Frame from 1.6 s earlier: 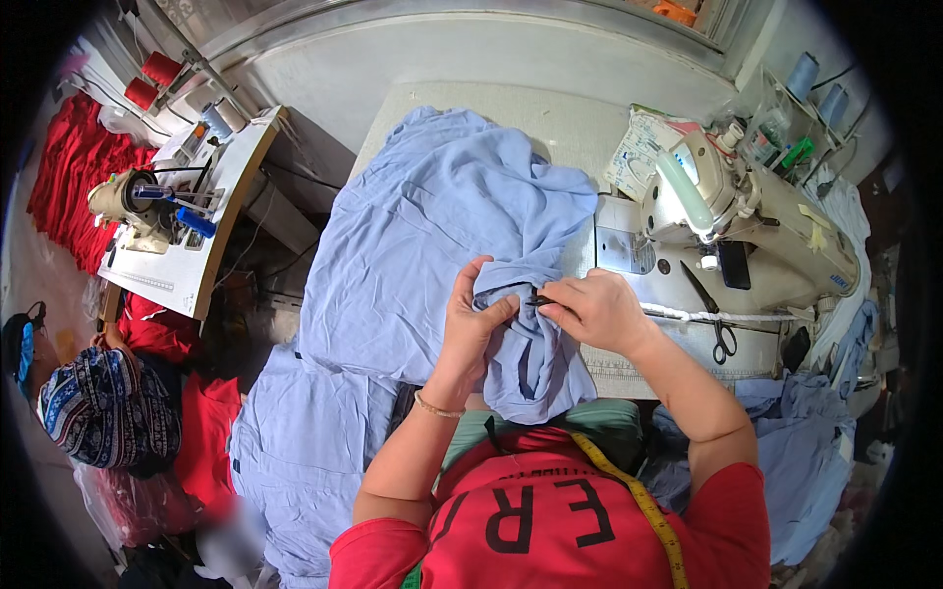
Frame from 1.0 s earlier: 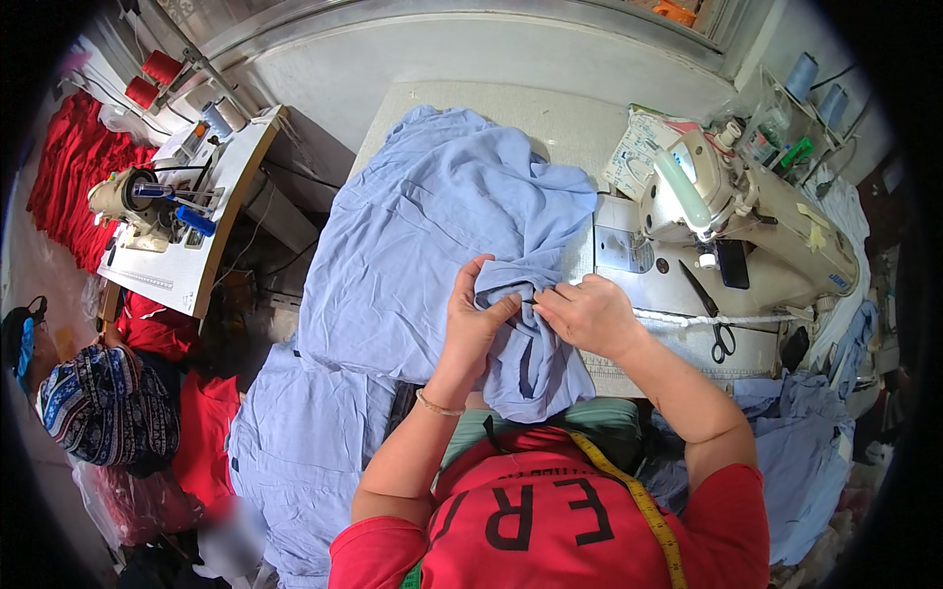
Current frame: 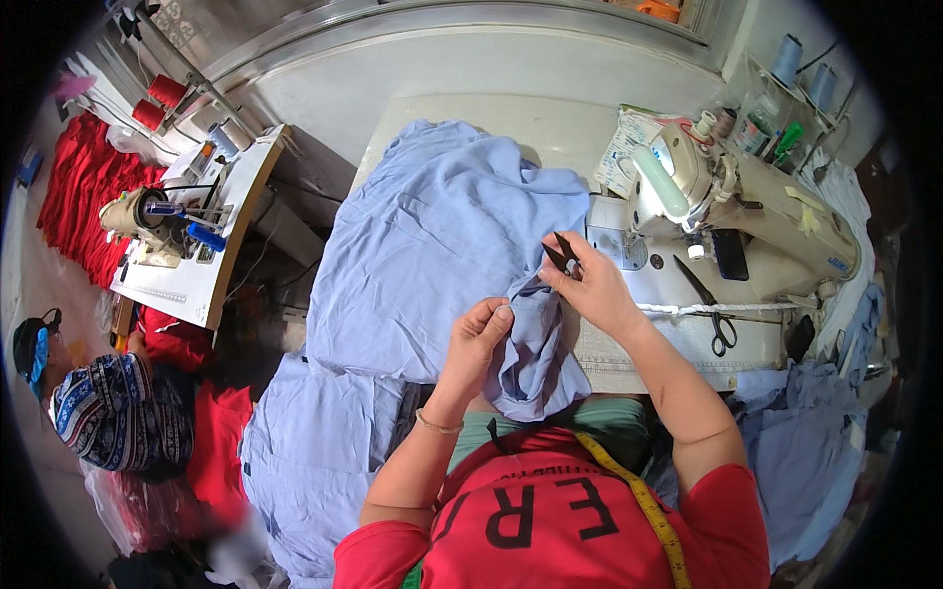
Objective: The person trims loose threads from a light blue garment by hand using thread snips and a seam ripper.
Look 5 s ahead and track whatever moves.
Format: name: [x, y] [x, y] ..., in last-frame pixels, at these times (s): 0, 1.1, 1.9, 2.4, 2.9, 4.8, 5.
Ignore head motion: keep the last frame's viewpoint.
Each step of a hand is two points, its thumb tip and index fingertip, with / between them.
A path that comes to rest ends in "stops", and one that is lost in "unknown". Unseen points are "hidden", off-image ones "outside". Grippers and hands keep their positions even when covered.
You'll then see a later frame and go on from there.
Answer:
black-bladed thread snips: [567, 261] [542, 311] [539, 312] [534, 310] [588, 320] [582, 317] [593, 310]
left hand: [506, 309]/[515, 308] [517, 315]/[524, 317] [519, 319]/[523, 325] [516, 318]/[522, 324] [523, 324]/[521, 319] [553, 325]/[547, 319] [554, 324]/[548, 325]
right hand: [548, 270]/[551, 244] [551, 327]/[555, 312] [546, 325]/[551, 312] [544, 321]/[549, 315] [552, 336]/[562, 323] [555, 318]/[564, 312] [565, 307]/[568, 306]

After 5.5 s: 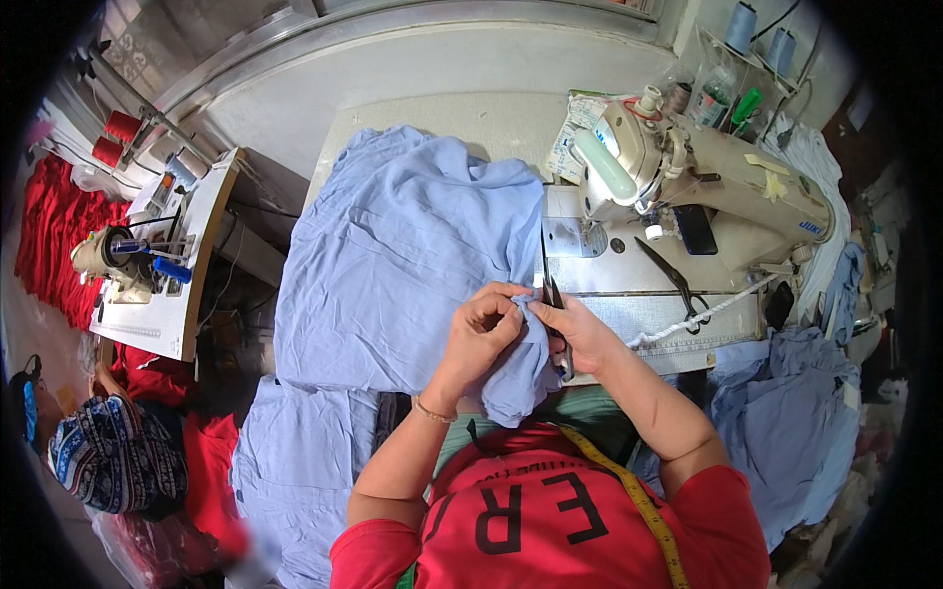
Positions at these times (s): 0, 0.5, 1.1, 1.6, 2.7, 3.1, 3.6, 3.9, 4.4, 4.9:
black-bladed thread snips: [557, 305] [555, 342] [561, 332] [549, 311] [544, 309] [552, 311] [535, 309] [534, 309] [553, 308] [548, 312]
right hand: [528, 305]/[526, 306] [549, 338]/[543, 320] [554, 334]/[550, 310] [557, 326]/[556, 310] [557, 320]/[552, 306] [548, 321]/[547, 310] [548, 319]/[549, 312] [544, 318]/[547, 312] [536, 312]/[539, 290] [549, 321]/[551, 304]

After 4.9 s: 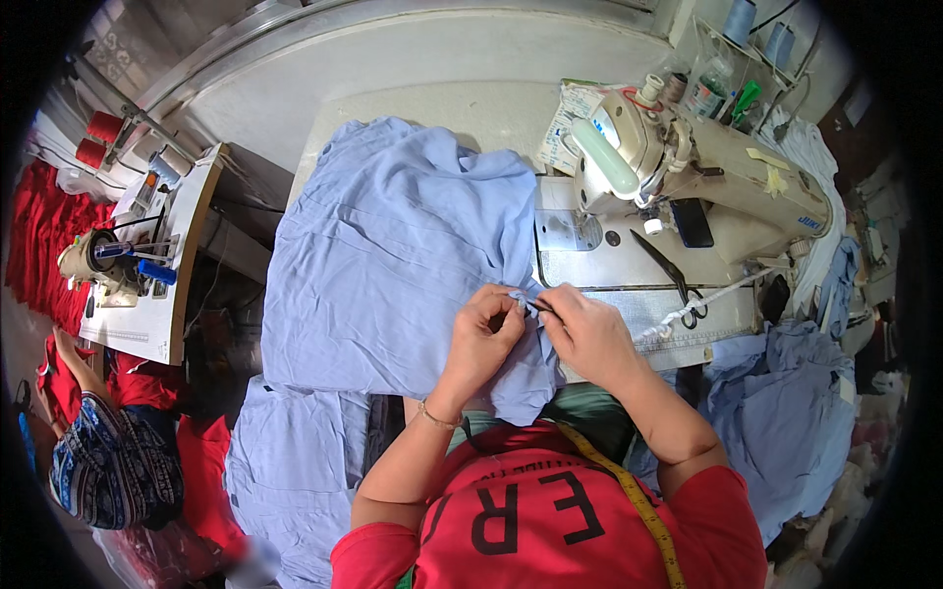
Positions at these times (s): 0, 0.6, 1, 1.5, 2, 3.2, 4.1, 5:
black-bladed thread snips: [544, 308] [537, 309] [535, 306] [556, 303] [560, 297] [542, 310] [550, 312] [531, 306]

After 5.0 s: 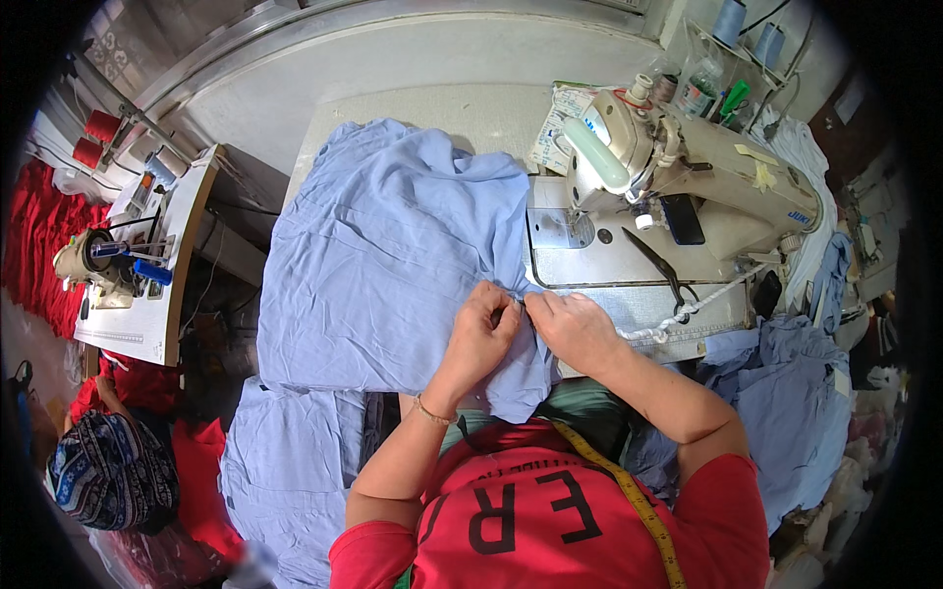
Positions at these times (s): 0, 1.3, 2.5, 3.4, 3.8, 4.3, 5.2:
black-bladed thread snips: [525, 303] hidden [615, 276] [615, 276] [615, 276] [615, 276] [608, 262]
left hand: [516, 308]/[510, 314] [500, 296]/[506, 305] [493, 296]/[503, 284] [471, 311]/[464, 271] [520, 326]/[511, 310] [555, 347]/[530, 306] [498, 287]/[509, 290]
right hand: [542, 317]/[541, 311] [587, 279]/[580, 254] [568, 329]/[565, 281] [536, 313]/[531, 269] [533, 309]/[528, 268] [544, 309]/[534, 275] [616, 279]/[607, 258]

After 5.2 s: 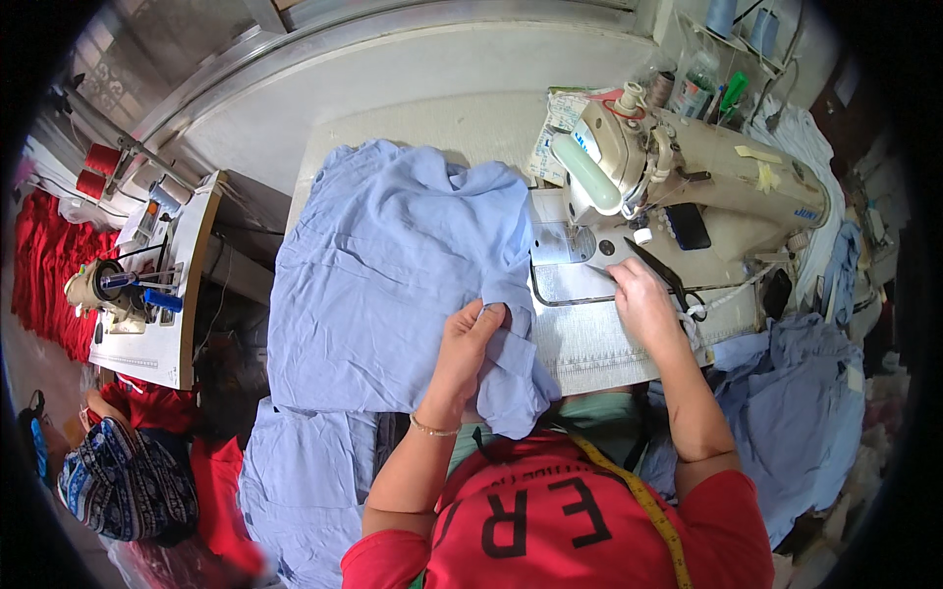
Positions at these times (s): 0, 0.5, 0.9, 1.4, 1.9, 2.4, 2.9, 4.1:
black-bladed thread snips: [610, 274] [540, 311] [539, 313] [541, 316] [554, 328] [566, 307] [563, 310] [550, 305]
left hand: [497, 307]/[510, 309] [504, 306]/[513, 319] [504, 307]/[513, 317] [502, 304]/[515, 313] [527, 327]/[519, 309] [522, 331]/[516, 324] [520, 332]/[522, 323] [525, 335]/[523, 342]
right hand: [619, 290]/[609, 269] [548, 325]/[549, 307] [547, 325]/[548, 307] [537, 325]/[540, 309] [525, 340]/[535, 323] [538, 315]/[532, 312] [534, 321]/[527, 307] [527, 315]/[519, 298]

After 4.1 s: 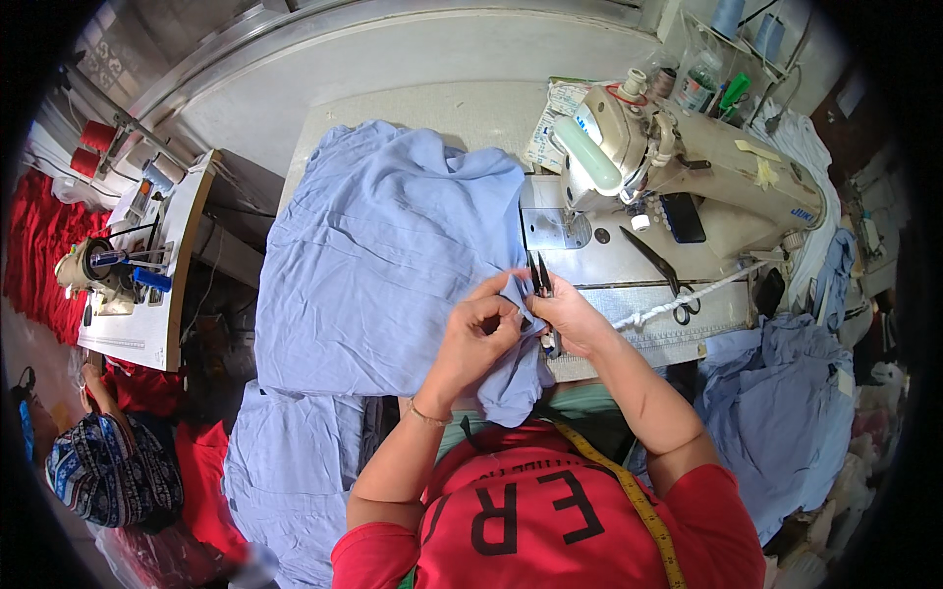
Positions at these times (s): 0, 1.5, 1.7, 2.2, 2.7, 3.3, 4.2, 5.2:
black-bladed thread snips: [544, 290] [532, 311] [530, 310] [531, 310] [524, 308] [523, 310] [519, 309] [558, 303]
right hand: [520, 299]/[513, 282] [544, 324]/[545, 313] [543, 323]/[542, 312] [532, 323]/[535, 308] [540, 321]/[540, 315] [529, 321]/[538, 317] [530, 320]/[534, 315] [531, 311]/[535, 299]

